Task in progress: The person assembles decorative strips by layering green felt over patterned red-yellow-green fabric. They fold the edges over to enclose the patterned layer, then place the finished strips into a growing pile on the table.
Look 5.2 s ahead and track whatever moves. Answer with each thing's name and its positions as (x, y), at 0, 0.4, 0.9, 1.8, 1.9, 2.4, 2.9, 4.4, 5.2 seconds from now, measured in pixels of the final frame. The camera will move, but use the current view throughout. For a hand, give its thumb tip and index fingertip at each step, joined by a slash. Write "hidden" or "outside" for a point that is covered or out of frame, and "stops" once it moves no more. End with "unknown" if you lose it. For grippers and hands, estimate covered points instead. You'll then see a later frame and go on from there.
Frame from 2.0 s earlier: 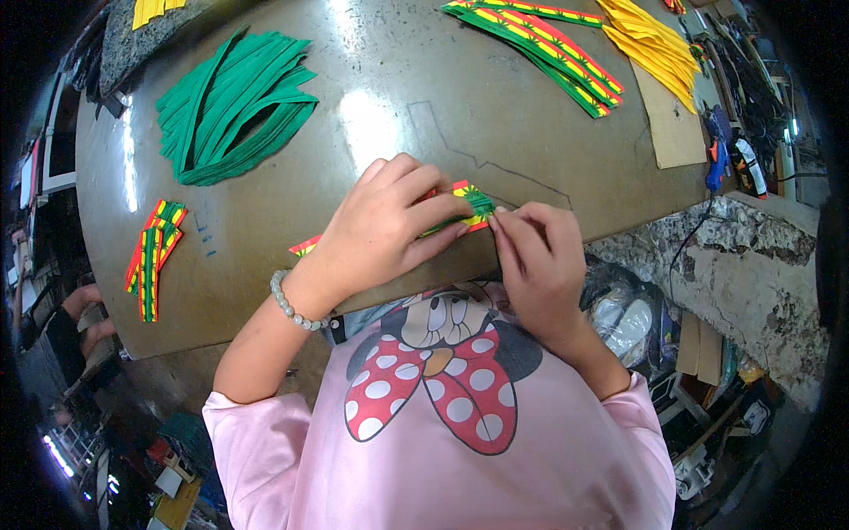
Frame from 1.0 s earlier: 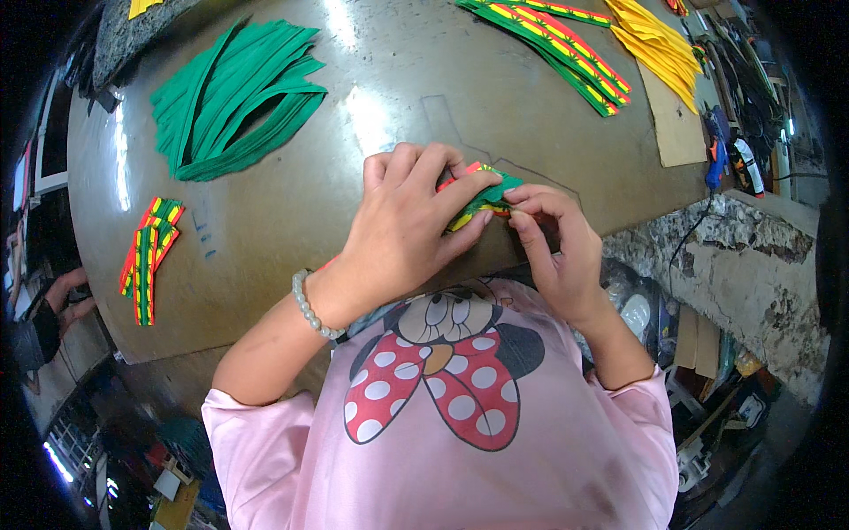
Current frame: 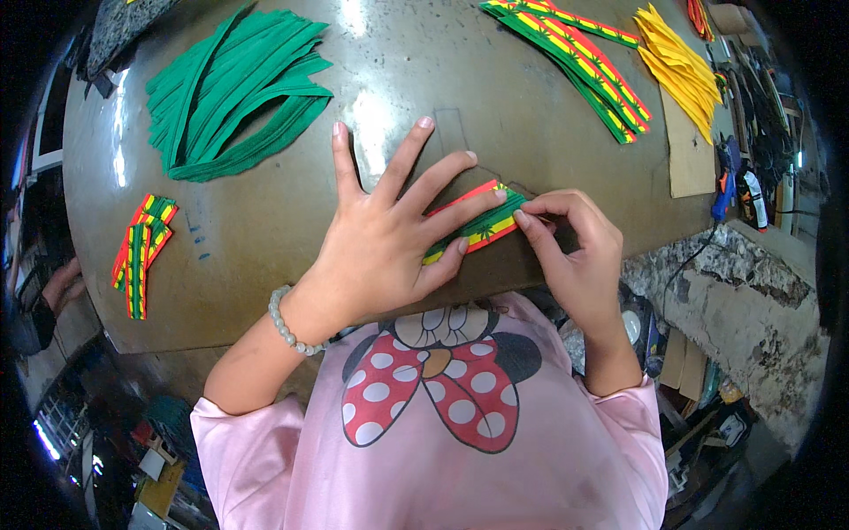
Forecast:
green zipper strip with red-yellow patterned borders: (448, 233) (453, 230) (452, 229) (455, 225) (453, 224) (451, 220) (447, 220) (420, 227) (401, 213)
left hand: (450, 245)/(489, 197) (452, 244)/(491, 199) (446, 246)/(492, 206) (487, 222)/(493, 204) (487, 222)/(491, 205) (482, 222)/(491, 205) (442, 235)/(465, 212) (430, 268)/(446, 230) (416, 264)/(426, 220)
right hand: (525, 219)/(530, 211) (522, 214)/(529, 204) (521, 216)/(529, 205) (524, 202)/(528, 196) (523, 202)/(529, 198) (541, 219)/(541, 194) (526, 243)/(521, 205) (476, 257)/(472, 222) (473, 253)/(457, 209)

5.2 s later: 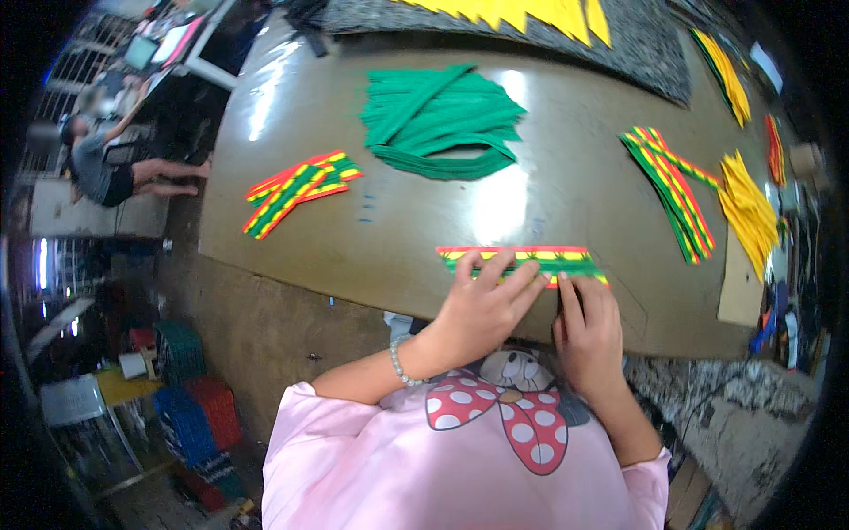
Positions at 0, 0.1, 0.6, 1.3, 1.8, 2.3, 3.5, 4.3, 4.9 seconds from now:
green zipper strip with red-yellow patterned borders: (523, 265) (519, 258) (523, 251) (524, 250) (528, 259) (338, 193) (296, 206) (314, 189) (314, 189)
left hand: (518, 306)/(539, 276) (526, 307)/(544, 274) (498, 290)/(507, 259) (480, 283)/(487, 265) (475, 268)/(470, 230) (300, 204)/(282, 170) (273, 180)/(284, 169) (390, 211)/(391, 210) (457, 168)/(442, 147)
right hand: (560, 316)/(563, 276) (556, 315)/(560, 274) (566, 312)/(565, 275) (610, 292)/(603, 274) (571, 276)/(588, 249) (592, 272)/(596, 260) (593, 271)/(593, 265) (677, 188)/(678, 174) (571, 202)/(571, 187)

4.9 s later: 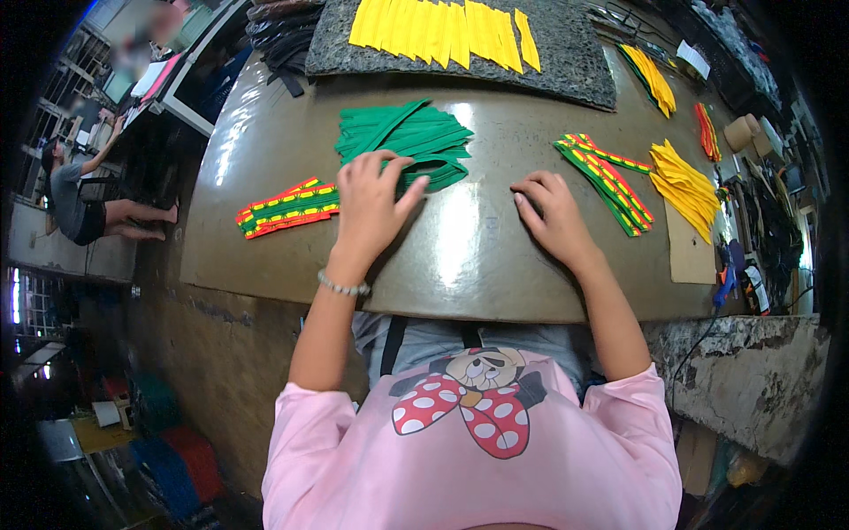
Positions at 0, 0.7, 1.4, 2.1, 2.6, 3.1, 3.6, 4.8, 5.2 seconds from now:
plain green zipper strip: hidden (475, 245) (505, 255) (506, 255) (503, 261) (491, 260) stops
red-yellow-green patterned ribbon: (614, 158) (614, 158) (604, 160) (584, 231) (553, 307) (502, 280) stops
left hand: (419, 184)/(405, 169) (419, 238)/(401, 228) (448, 272)/(452, 253) (441, 256)/(445, 241) (452, 260)/(448, 243) (451, 268)/(452, 244) (449, 269)/(454, 247) (449, 279)/(462, 268) (451, 296)/(471, 263)
right hand: (518, 205)/(516, 192) (522, 255)/(518, 242) (574, 148)/(572, 140) (667, 108)/(664, 96) (546, 302)/(540, 291) (467, 264)/(476, 269) (471, 265)/(486, 269) (501, 273)/(516, 282) (499, 269)/(512, 281)

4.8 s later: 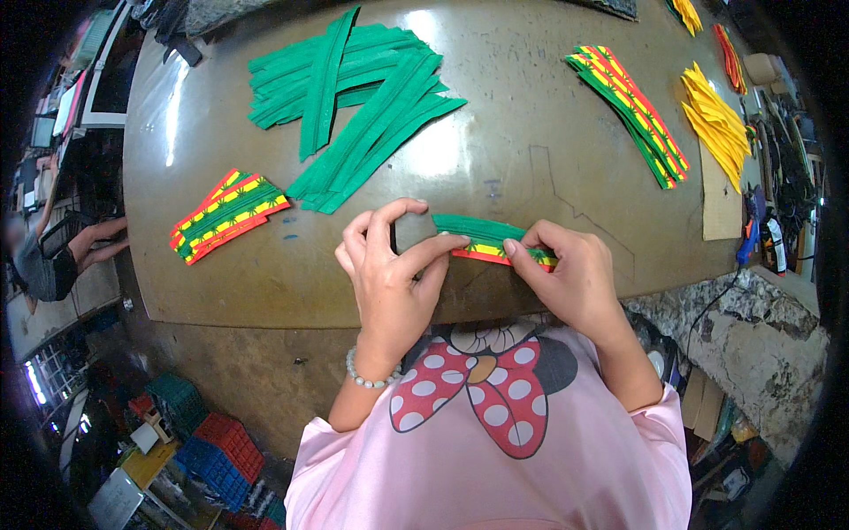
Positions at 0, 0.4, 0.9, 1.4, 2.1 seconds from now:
left hand: (440, 257)/(456, 244) (447, 281)/(469, 241) (448, 278)/(468, 238) (457, 277)/(478, 239) (476, 298)/(490, 261)
right hand: (508, 246)/(527, 252) (506, 244)/(522, 251) (507, 245)/(524, 252) (501, 245)/(522, 251) (525, 256)/(543, 260)

